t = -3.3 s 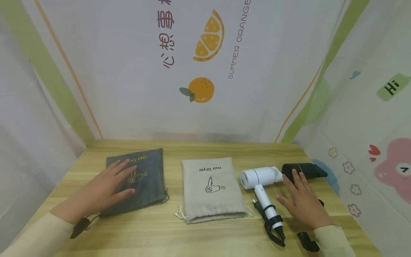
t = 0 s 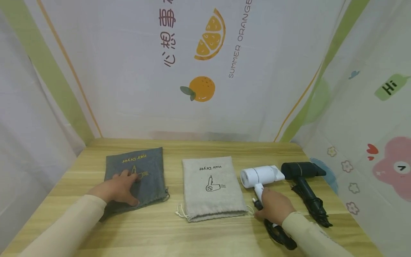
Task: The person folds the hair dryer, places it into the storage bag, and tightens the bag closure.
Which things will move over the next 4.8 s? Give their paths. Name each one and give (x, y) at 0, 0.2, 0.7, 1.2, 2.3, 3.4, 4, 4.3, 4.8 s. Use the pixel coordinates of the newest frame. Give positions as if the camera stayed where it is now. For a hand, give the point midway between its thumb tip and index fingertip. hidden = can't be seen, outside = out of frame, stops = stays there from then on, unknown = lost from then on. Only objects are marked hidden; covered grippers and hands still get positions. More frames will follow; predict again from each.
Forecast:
white hair dryer with black cord: (259, 185) (259, 185) (259, 183) (255, 172) (251, 170) (238, 171) (230, 172) (227, 172) (224, 173)
left hand: (135, 192) (135, 192) (135, 192) (135, 192) (135, 192) (135, 196) (143, 191) (153, 186) (164, 181)
right hand: (258, 209) (258, 209) (262, 203) (265, 184) (265, 179) (251, 178) (243, 178) (240, 179) (237, 178)

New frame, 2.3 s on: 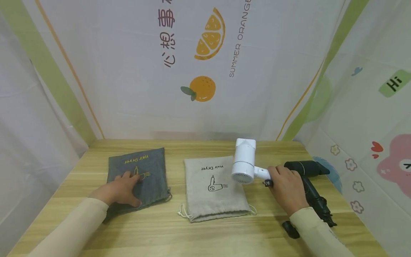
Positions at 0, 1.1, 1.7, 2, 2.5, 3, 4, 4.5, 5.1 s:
white hair dryer with black cord: (253, 170) (239, 171) (231, 172) (229, 172) (226, 173) (222, 172) (213, 172) (210, 173) (208, 174)
left hand: (137, 192) (137, 196) (145, 191) (155, 187) (166, 182) (170, 179) (181, 178) (188, 179) (191, 179)
right hand: (267, 178) (253, 178) (245, 178) (242, 178) (239, 177) (235, 177) (227, 177) (225, 178) (223, 177)

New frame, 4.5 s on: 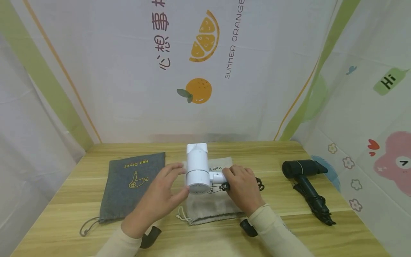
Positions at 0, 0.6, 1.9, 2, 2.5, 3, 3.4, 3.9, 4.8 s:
white hair dryer with black cord: (208, 175) (205, 176) (200, 174) (200, 174) (200, 174) (194, 172) (195, 173) stops
left hand: (185, 182) (189, 182) (199, 182) (200, 182) (200, 181) (191, 175) (192, 176) (192, 176) (191, 180)
right hand: (223, 179) (221, 179) (217, 176) stops

